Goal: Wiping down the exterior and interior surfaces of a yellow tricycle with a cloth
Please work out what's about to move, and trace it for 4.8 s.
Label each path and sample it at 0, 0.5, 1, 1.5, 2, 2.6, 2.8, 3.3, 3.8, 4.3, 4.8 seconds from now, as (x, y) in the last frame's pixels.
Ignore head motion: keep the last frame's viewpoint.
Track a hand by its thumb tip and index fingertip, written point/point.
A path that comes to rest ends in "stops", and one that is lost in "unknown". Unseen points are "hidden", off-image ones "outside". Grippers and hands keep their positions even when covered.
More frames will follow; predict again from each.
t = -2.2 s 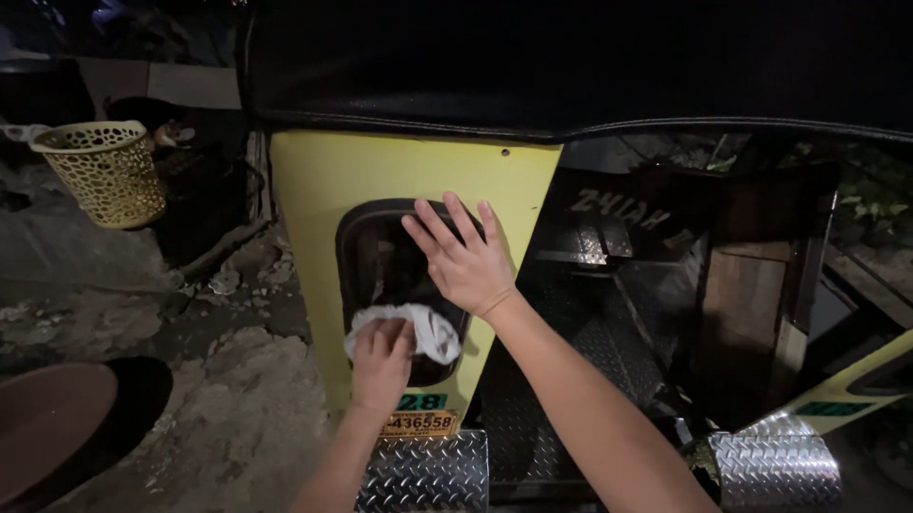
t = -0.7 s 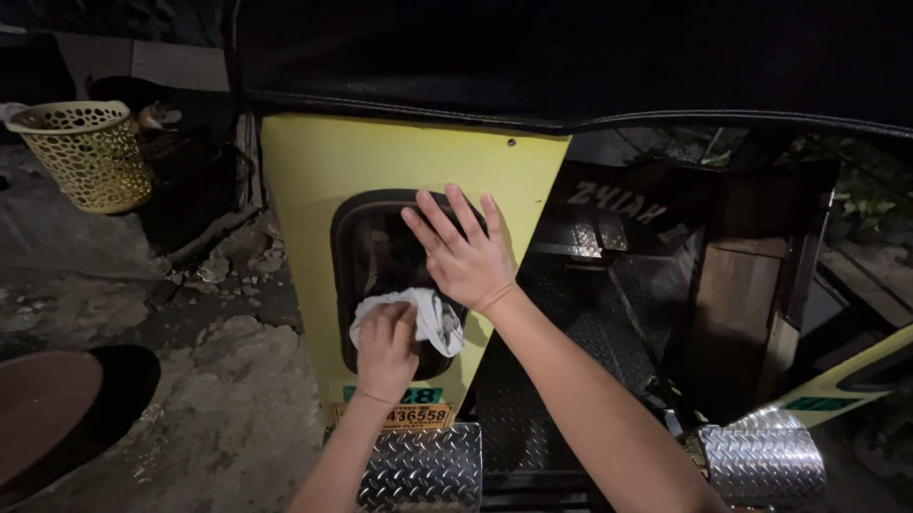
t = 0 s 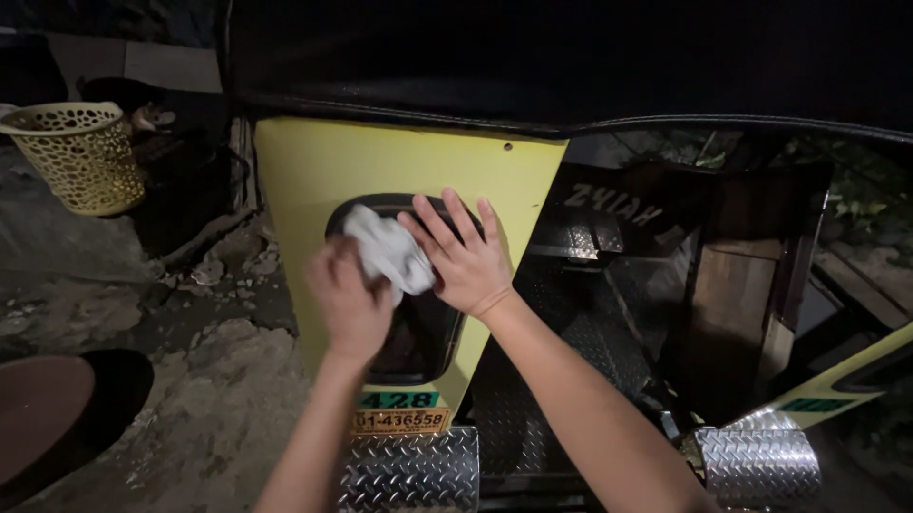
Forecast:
white cloth: (387, 249) (342, 198) (301, 227) (310, 330) (351, 272) (398, 337) (402, 328) (404, 318) (407, 256) (487, 181) (491, 243)
left hand: (385, 272)/(361, 240) (317, 206)/(295, 172) (292, 232)/(258, 212) (316, 327)/(285, 318) (354, 295)/(330, 263) (405, 345)/(416, 336) (399, 333)/(405, 325) (403, 328)/(415, 307) (412, 280)/(393, 256) (444, 225)/(431, 199) (469, 220)/(458, 160)
right hand: (415, 242)/(393, 213) (420, 250)/(393, 216) (419, 252)/(389, 214) (417, 253)/(387, 216) (416, 253)/(387, 216) (416, 252)/(388, 215) (417, 249)/(388, 214) (422, 251)/(390, 214) (408, 307)/(405, 260) (493, 224)/(504, 187) (491, 269)/(520, 232)

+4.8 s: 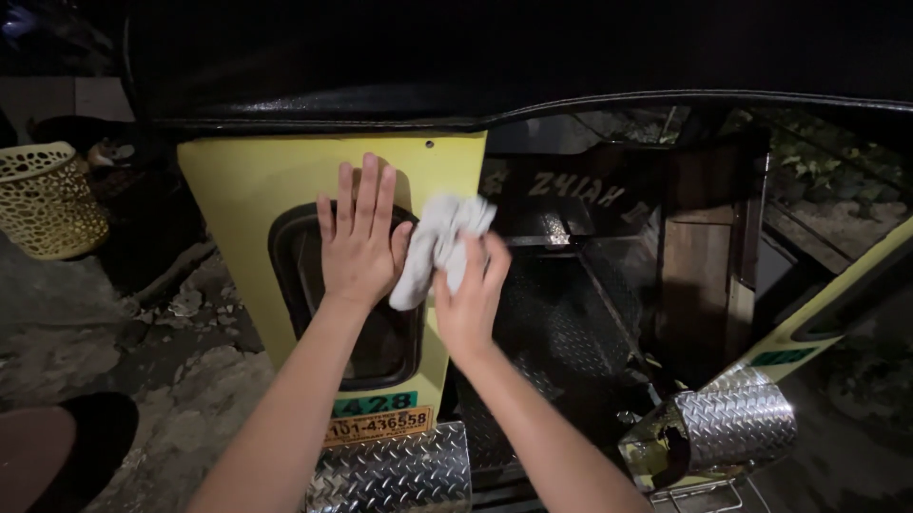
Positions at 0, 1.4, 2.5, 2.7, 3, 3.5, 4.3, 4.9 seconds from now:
white cloth: (441, 245) (452, 284) (422, 363) (417, 370) (371, 325) (340, 268) (365, 260) (379, 279)
left hand: (411, 225)/(393, 167) (410, 275)/(386, 237) (378, 353)/(368, 318) (378, 354)/(371, 320) (331, 329)/(338, 296) (293, 275)/(288, 236) (328, 274)/(314, 240) (376, 300)/(349, 267)
right hand: (444, 270)/(466, 231) (443, 283)/(472, 274) (410, 363)/(455, 347) (417, 358)/(446, 352) (364, 353)/(392, 316) (349, 322)/(354, 278) (379, 297)/(372, 265) (397, 315)/(383, 277)

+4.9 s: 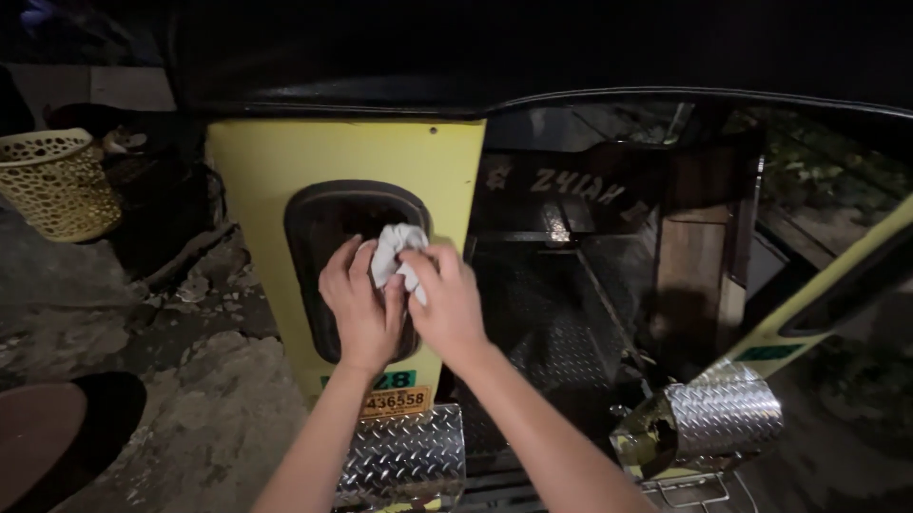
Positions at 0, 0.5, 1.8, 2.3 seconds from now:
white cloth: (399, 256) (454, 218) (482, 230) (499, 225)
left hand: (398, 275)/(373, 242) (434, 216)/(421, 198) (459, 203)/(437, 168) (477, 201)/(454, 173)
right hand: (413, 292)/(403, 255) (473, 254)/(468, 211) (530, 245)/(529, 193) (550, 243)/(550, 191)

